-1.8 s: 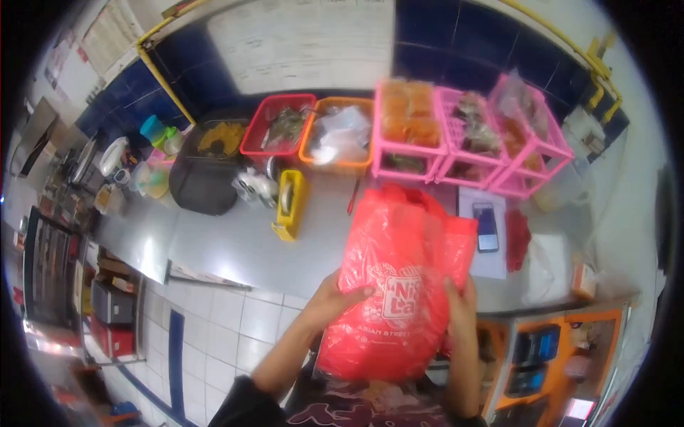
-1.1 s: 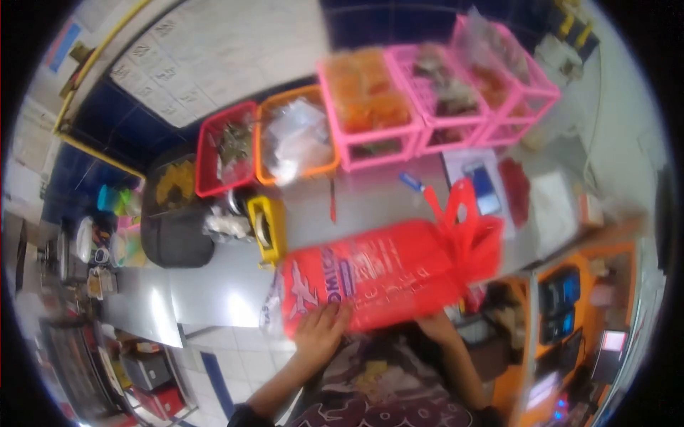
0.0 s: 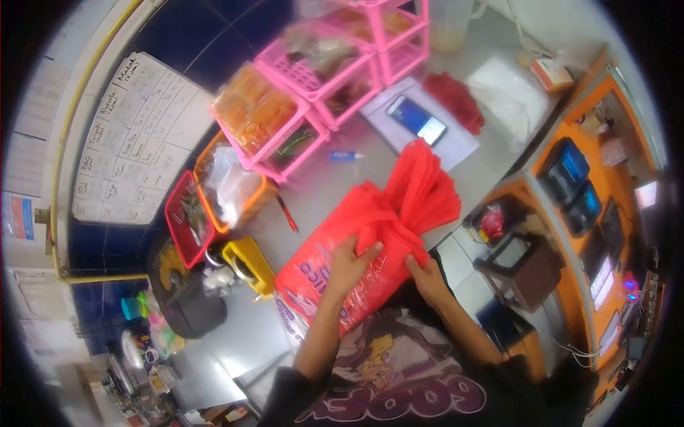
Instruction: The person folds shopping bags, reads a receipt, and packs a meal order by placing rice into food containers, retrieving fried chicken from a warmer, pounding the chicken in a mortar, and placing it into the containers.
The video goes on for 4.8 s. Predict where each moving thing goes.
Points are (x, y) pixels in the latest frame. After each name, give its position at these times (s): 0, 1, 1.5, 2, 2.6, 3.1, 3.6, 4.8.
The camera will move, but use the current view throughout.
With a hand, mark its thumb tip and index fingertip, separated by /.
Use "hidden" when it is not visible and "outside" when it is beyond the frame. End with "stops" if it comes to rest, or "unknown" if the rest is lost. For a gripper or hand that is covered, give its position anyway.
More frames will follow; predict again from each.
pack of red shopping bags: (358, 251) (351, 253) (353, 248) (352, 249) (353, 249) (350, 251) (347, 254) (342, 257)
left hand: (380, 250)/(369, 244) (356, 258)/(347, 250) (375, 258)/(356, 239) (361, 259)/(350, 247) (378, 263)/(375, 265) (350, 275)/(354, 278) (356, 274)/(354, 265) (376, 272)/(373, 268)
right hand: (408, 256)/(396, 252) (397, 258)/(399, 241) (412, 260)/(430, 233) (417, 265)/(426, 247) (413, 252)/(417, 251) (416, 252)/(417, 246) (412, 265)/(415, 259) (390, 278)/(386, 267)

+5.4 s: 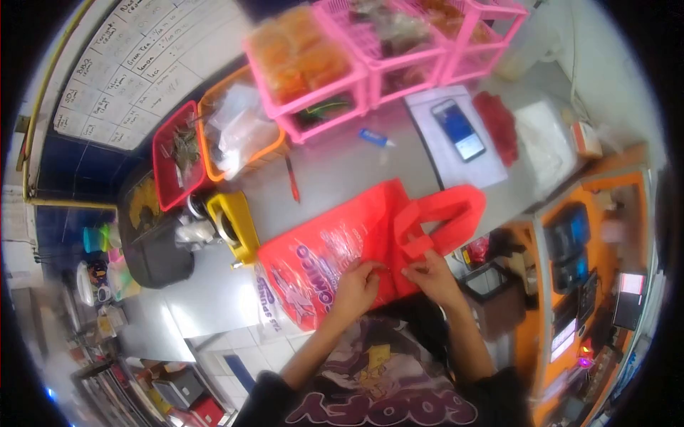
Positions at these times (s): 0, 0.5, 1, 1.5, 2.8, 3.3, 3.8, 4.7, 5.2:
pack of red shopping bags: (351, 246) (348, 246) (346, 248) (357, 248) (361, 247) (364, 249) (375, 253) (389, 257) (391, 261)
left hand: (379, 272)/(380, 264) (375, 264)/(371, 266) (388, 267)/(381, 257) (382, 268)/(375, 255) (405, 268)/(393, 269) (388, 276)/(391, 269) (407, 295)/(407, 273) (402, 279)/(393, 279) (413, 280)/(403, 270)
right hand: (404, 272)/(407, 243) (401, 265)/(404, 250) (409, 259)/(397, 246) (442, 251)/(441, 244) (407, 290)/(414, 288) (421, 280)/(429, 281) (407, 287)/(411, 287) (419, 300)/(424, 294) (416, 298)/(417, 296)

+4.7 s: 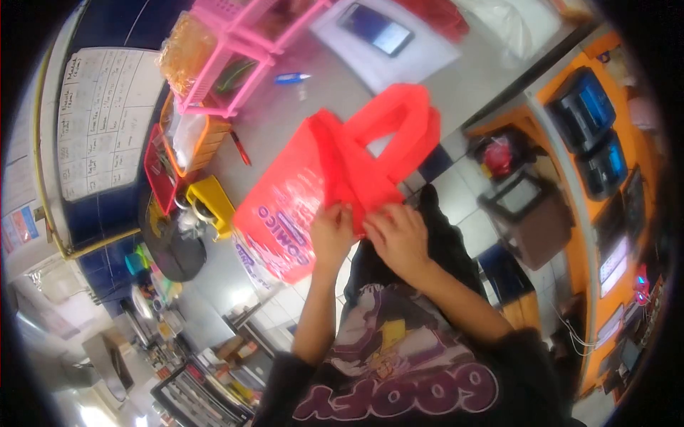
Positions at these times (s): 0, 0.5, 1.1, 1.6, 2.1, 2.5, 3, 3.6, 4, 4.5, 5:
pack of red shopping bags: (321, 190) (319, 194) (312, 188) (222, 191) (189, 214) (240, 175) (224, 174) (193, 194) (205, 185) (216, 177) (216, 183)
left hand: (350, 211)/(346, 213) (354, 210)/(344, 200) (313, 208)/(305, 188) (241, 231)/(242, 210) (209, 256)/(215, 231) (252, 212)/(248, 189) (246, 222)/(247, 208) (218, 219)/(222, 194) (213, 209)/(225, 188) (206, 211)/(213, 190) (239, 201)/(258, 190)
right hand: (368, 232)/(371, 224) (364, 230)/(365, 227) (357, 205)/(363, 179) (251, 233)/(255, 217) (220, 237)/(214, 219) (302, 159)/(309, 137) (229, 190)/(230, 130) (222, 204)/(218, 136) (237, 197)/(247, 121) (294, 147)/(308, 99) (241, 213)/(241, 190)

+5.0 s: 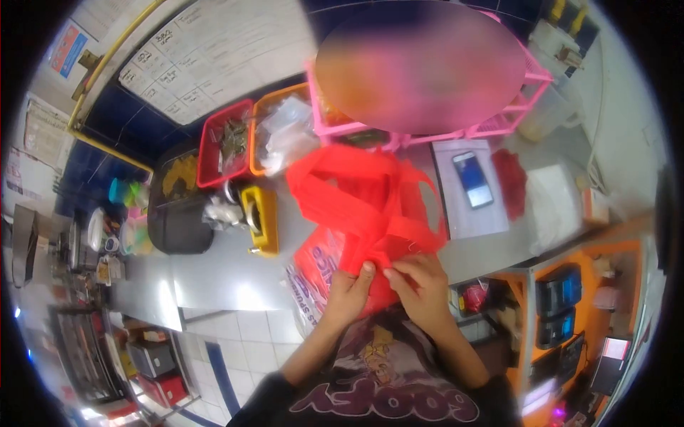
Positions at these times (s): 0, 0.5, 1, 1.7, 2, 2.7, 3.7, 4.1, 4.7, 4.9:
pack of red shopping bags: (358, 237) (357, 240) (356, 239) (367, 237) (362, 240) (367, 245) (367, 249) stops
left hand: (368, 262)/(376, 259) (363, 262)/(375, 264) (358, 258)/(371, 264) (368, 255)/(376, 253) (372, 256)/(377, 259) (385, 273)/(385, 277) (368, 260)/(374, 276) (374, 261)/(377, 278) stops
right hand: (385, 278)/(394, 263) (398, 269)/(398, 273) (401, 263)/(404, 266) (402, 278)/(408, 256) (407, 276)/(418, 265) (390, 285)/(396, 263) (432, 277)/(442, 275) (403, 286)/(416, 265) (400, 282)/(411, 269) (401, 280)/(411, 265)

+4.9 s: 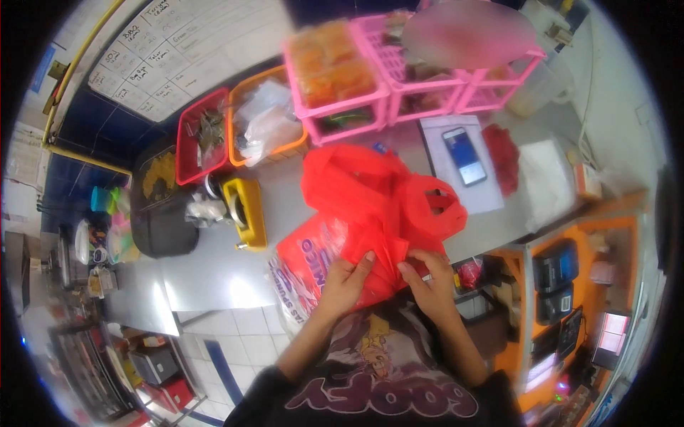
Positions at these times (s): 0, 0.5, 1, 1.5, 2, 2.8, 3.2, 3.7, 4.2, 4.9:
left hand: (370, 253)/(375, 268) (374, 253)/(374, 271) (369, 254)/(366, 276) (364, 250)/(378, 263) (379, 259)/(378, 257) (356, 252)/(365, 266) (366, 257)/(369, 261) (368, 256)/(369, 259) (374, 259)/(372, 259) (379, 261)/(368, 272)
right hand: (400, 269)/(410, 251) (403, 271)/(409, 244) (406, 262)/(407, 239) (385, 276)/(398, 247) (398, 267)/(395, 263) (428, 269)/(443, 262) (423, 266)/(428, 247) (421, 255)/(435, 240) (380, 270)/(392, 240) (413, 257)/(426, 234)

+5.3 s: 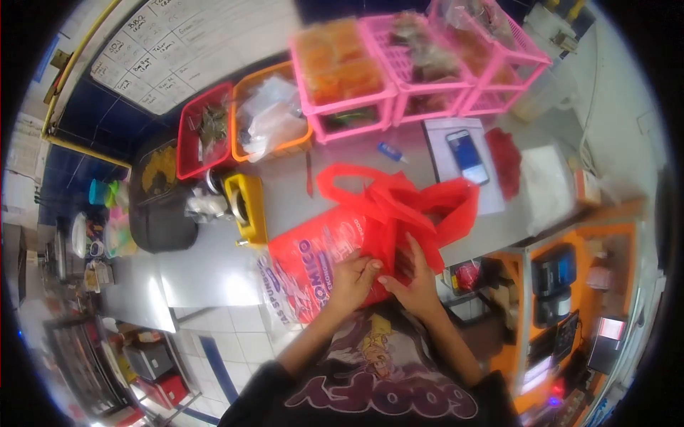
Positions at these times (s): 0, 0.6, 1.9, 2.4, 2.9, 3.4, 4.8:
pack of red shopping bags: (355, 246) (362, 244) (555, 385) (536, 389) (576, 383) (631, 323) hidden
left hand: (377, 261)/(379, 262) (389, 250)/(393, 241) (526, 350)/(523, 327) (526, 353)/(526, 332) (592, 335)/(598, 316) (644, 307)/(651, 293) unknown
right hand: (381, 280)/(408, 234) (446, 273)/(427, 263) outside outside/(537, 426) (569, 420)/(576, 415) unknown

